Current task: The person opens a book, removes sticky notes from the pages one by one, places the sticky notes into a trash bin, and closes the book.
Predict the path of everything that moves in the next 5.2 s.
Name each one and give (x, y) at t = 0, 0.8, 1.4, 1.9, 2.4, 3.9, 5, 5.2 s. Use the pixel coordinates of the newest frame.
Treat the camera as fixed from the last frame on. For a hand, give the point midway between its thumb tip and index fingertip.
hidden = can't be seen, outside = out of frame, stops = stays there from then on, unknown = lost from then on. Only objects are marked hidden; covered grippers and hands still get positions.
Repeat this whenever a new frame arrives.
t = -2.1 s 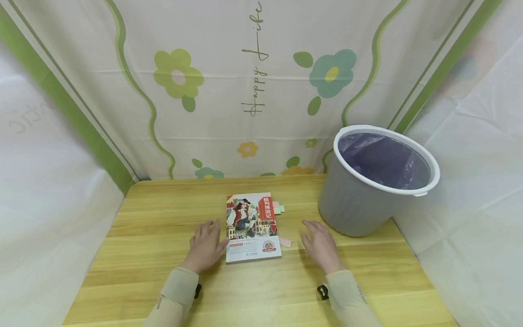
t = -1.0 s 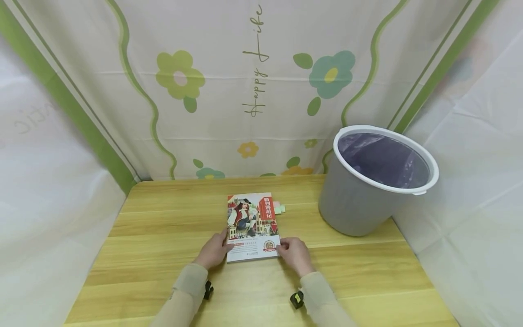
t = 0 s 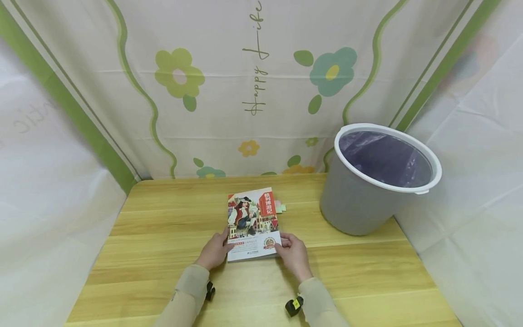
left hand: (229, 237) (233, 237) (212, 227) (226, 224) (232, 217) (231, 221) (226, 228) (227, 228)
right hand: (277, 242) (270, 235) (261, 234) (254, 233) (250, 237) (274, 234) (268, 238) (269, 241)

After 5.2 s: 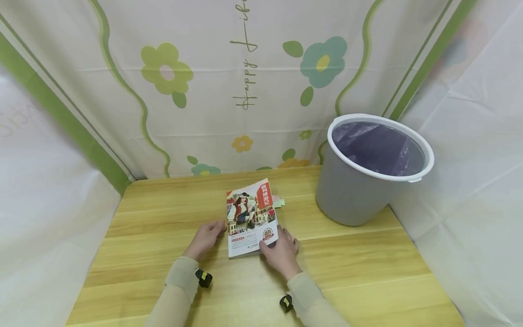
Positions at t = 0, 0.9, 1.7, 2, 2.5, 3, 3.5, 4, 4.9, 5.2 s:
illustrated paperback book: (252, 221) (252, 219) (250, 219) (240, 217) (233, 221) stops
left hand: (222, 225) (225, 225) (198, 218) (179, 212) (177, 209) (194, 209) (212, 211) (214, 216) (230, 217) (231, 219)
right hand: (265, 236) (265, 229) (236, 233) (223, 239) (214, 251) (216, 254) (217, 255) (217, 254) (250, 236) (252, 236)

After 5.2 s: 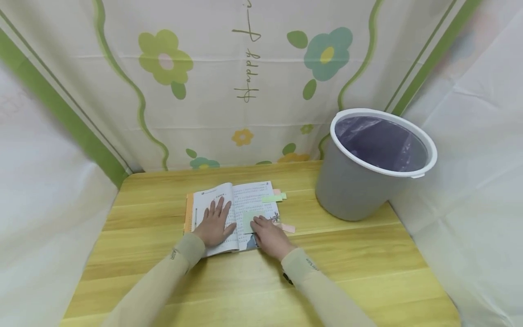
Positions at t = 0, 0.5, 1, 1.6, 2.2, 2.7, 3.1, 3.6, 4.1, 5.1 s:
right hand: (251, 231) (253, 233) (253, 233) (253, 232) (252, 231) (251, 230) (252, 228) (253, 226) (254, 223) (260, 218)

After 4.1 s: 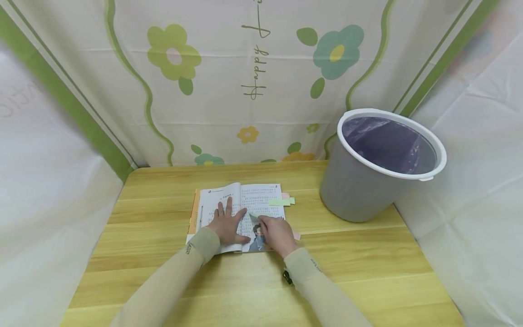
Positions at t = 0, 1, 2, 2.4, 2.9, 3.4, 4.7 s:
pale green square sticky note: (257, 216) (260, 214) (268, 208) (273, 201) (283, 184) (324, 149) (381, 167)
right hand: (258, 221) (263, 217) (273, 210) (278, 204) (292, 190) (337, 157) (395, 147)

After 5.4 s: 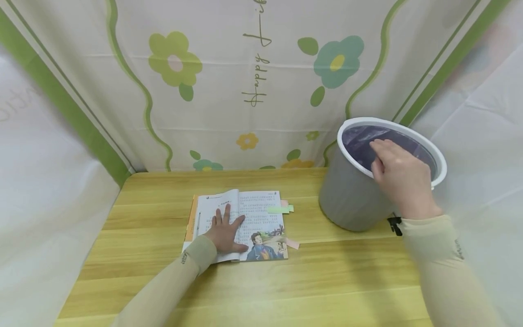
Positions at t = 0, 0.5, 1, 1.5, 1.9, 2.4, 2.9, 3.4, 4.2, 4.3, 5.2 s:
right hand: (378, 150) (331, 177) (304, 198) (289, 210) (284, 216) (283, 219) (283, 216) (282, 215) (281, 216) (281, 216) (285, 213)

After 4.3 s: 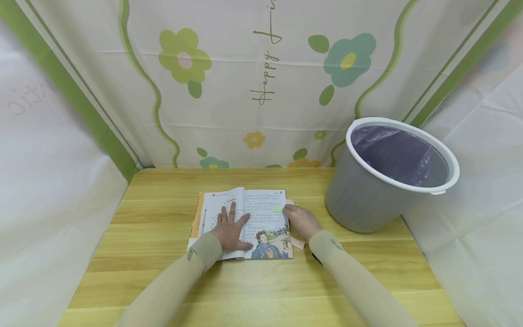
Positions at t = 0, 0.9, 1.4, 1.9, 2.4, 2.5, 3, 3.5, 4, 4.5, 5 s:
narrow green sticky note: (279, 209) (280, 209) (281, 208) (281, 207) (281, 208) (282, 207) (284, 203) (293, 196) (299, 184) (311, 169) (354, 147)
right hand: (287, 215) (290, 212) (292, 211) (290, 209) (288, 209) (288, 208) (292, 206) (301, 198) (310, 188) (327, 173) (373, 151)

